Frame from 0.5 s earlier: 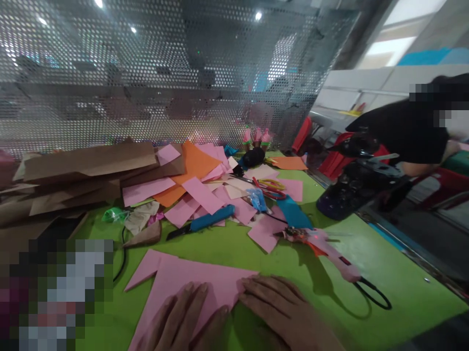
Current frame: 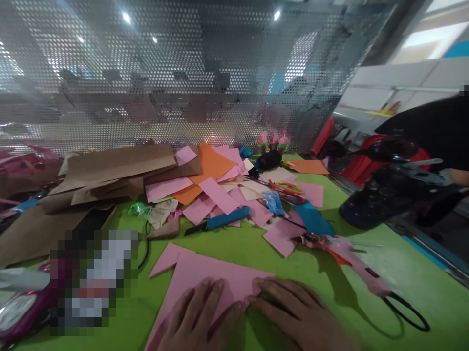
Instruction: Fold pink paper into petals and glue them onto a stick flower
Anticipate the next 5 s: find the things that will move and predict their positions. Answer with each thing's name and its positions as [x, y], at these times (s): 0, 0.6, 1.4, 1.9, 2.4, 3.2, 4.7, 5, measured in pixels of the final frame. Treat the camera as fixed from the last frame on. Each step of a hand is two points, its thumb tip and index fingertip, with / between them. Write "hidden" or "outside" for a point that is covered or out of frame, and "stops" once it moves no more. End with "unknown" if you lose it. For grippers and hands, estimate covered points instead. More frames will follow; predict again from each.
pink paper sheet: [205, 286] [207, 289] [205, 293] [215, 310] [220, 312] [210, 290] [219, 267] [218, 271]
small folded pink paper petal: [166, 258] [166, 258] [166, 258] [158, 243] [163, 244] stops
left hand: [226, 327]/[240, 301] outside/[211, 329] unknown
right hand: [276, 323]/[247, 295] [274, 319]/[249, 292] [269, 299]/[252, 271] [167, 266]/[160, 244] [225, 282]/[217, 252] [222, 274]/[220, 225] [235, 246]/[238, 240] [246, 247]/[238, 251]

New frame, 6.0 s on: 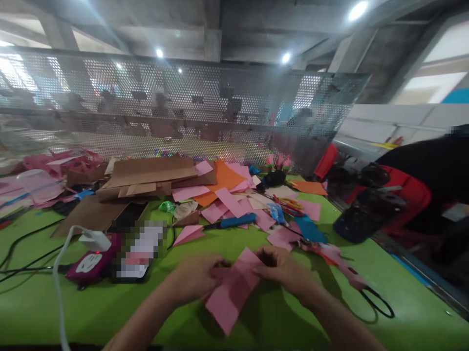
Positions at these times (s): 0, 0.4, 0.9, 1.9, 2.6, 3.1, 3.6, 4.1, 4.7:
pink paper sheet: [234, 290] [237, 294] [239, 310] [231, 290] [232, 287] [232, 289] [235, 284] [233, 279] [226, 284]
blue utility knife: [234, 221] [234, 221] [234, 221] [234, 221] [234, 221] [234, 221] [234, 221] [231, 222] [265, 248]
left hand: [219, 280]/[234, 271] [221, 313]/[227, 290] [196, 339]/[224, 317] [210, 308]/[218, 303] [234, 350]/[236, 318] [212, 344]/[227, 319] [222, 295]/[228, 274] [231, 294]/[234, 278] [211, 294]/[228, 275]
right hand: [251, 269]/[255, 266] [270, 296]/[271, 303] [278, 308]/[266, 308] [263, 290]/[256, 267] outside/[237, 321] [281, 335]/[261, 302] [263, 238]/[249, 226] [241, 224]/[234, 222] [273, 249]/[259, 237]

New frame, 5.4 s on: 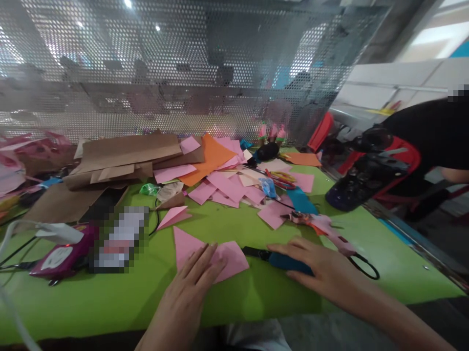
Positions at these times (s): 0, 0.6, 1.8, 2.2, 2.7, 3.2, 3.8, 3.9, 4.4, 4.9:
blue utility knife: [282, 260] [279, 262] [278, 277] [268, 284] [256, 281] [248, 287] [241, 285] [241, 286] [224, 292] [222, 313]
left hand: [183, 290]/[226, 259] [192, 293]/[234, 264] [227, 312]/[239, 269] [232, 314]/[240, 269] [203, 288]/[220, 264] [214, 301]/[223, 262] [195, 277]/[210, 255] stops
right hand: [289, 268]/[267, 247] [285, 267]/[263, 249] [285, 284]/[267, 267] [278, 290]/[260, 274] [271, 288]/[252, 272] [265, 294]/[243, 277] [260, 292]/[240, 275] [259, 292]/[238, 275] [247, 296]/[225, 281] [249, 312]/[222, 298]

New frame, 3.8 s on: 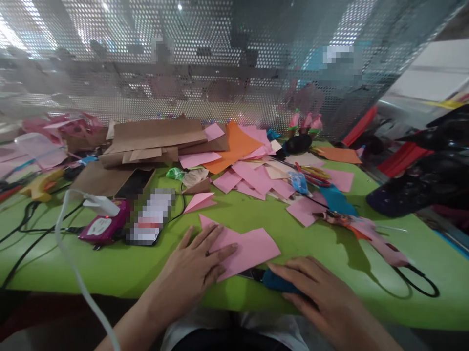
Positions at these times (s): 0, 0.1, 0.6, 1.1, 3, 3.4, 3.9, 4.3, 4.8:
pink paper sheet: [239, 248] [240, 247] [239, 248] [239, 249] [247, 207] [252, 198] [268, 198] [256, 194] [255, 208]
blue utility knife: [274, 280] [274, 281] [259, 284] [259, 303] [255, 183] stops
left hand: [223, 264]/[238, 246] [224, 264]/[238, 245] [225, 264]/[239, 245] [225, 263]/[238, 245] [244, 176]/[241, 190] [245, 177]/[243, 187] [258, 203]/[256, 187] [246, 185]/[244, 189] [249, 203]/[246, 198]
right hand: [291, 290]/[269, 270] [290, 290]/[268, 269] [277, 292]/[254, 274] [279, 307]/[252, 290] [296, 186]/[287, 176] [259, 187]/[256, 196] [275, 181]/[271, 190] [274, 182]/[286, 197] [276, 201]/[270, 178]

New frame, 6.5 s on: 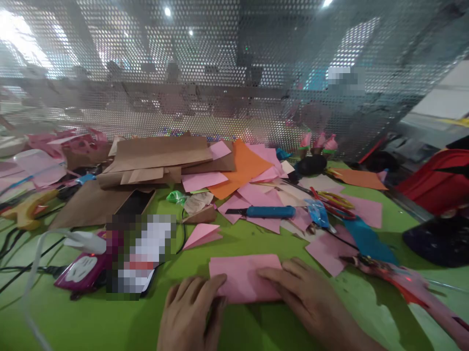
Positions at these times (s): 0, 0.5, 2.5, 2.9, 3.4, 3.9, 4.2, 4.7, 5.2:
pink paper sheet: [245, 278] [245, 278] [246, 279] [247, 279] [247, 275] [245, 280] [245, 280] [256, 277] [277, 303]
left hand: [216, 294]/[224, 276] [214, 290]/[225, 272] [215, 296]/[240, 278] [238, 328]/[254, 296] [235, 331]/[249, 298] [189, 332]/[219, 305] [186, 336]/[210, 309] [225, 310]/[241, 275] [242, 305]/[260, 313]
right hand: [273, 281]/[257, 272] [276, 284]/[259, 269] [274, 280]/[259, 261] [286, 275]/[270, 253] outside/[257, 303] outside/[276, 302] [293, 334]/[273, 302] [271, 286]/[271, 256] outside

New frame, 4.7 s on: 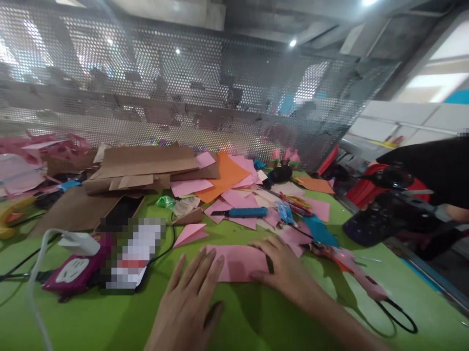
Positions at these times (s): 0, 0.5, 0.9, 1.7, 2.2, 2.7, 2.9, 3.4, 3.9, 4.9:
pink paper sheet: [237, 263] [251, 277] [238, 301] [219, 281] stops
left hand: [212, 289]/[224, 258] [225, 279]/[239, 284] [202, 290]/[216, 300] [194, 300]/[197, 301] [190, 289]/[200, 274] [190, 289]/[197, 277] [189, 290]/[197, 277] [187, 291]/[196, 275] [191, 303]/[220, 285] [198, 338]/[215, 295]
right hand: [248, 270]/[248, 246] [268, 310]/[253, 308] [284, 303]/[251, 294] [249, 277]/[247, 285] [243, 268]/[233, 270] [242, 271]/[233, 267] [243, 270]/[231, 263] [243, 269]/[231, 263] [243, 270]/[233, 258] [261, 338]/[240, 300]

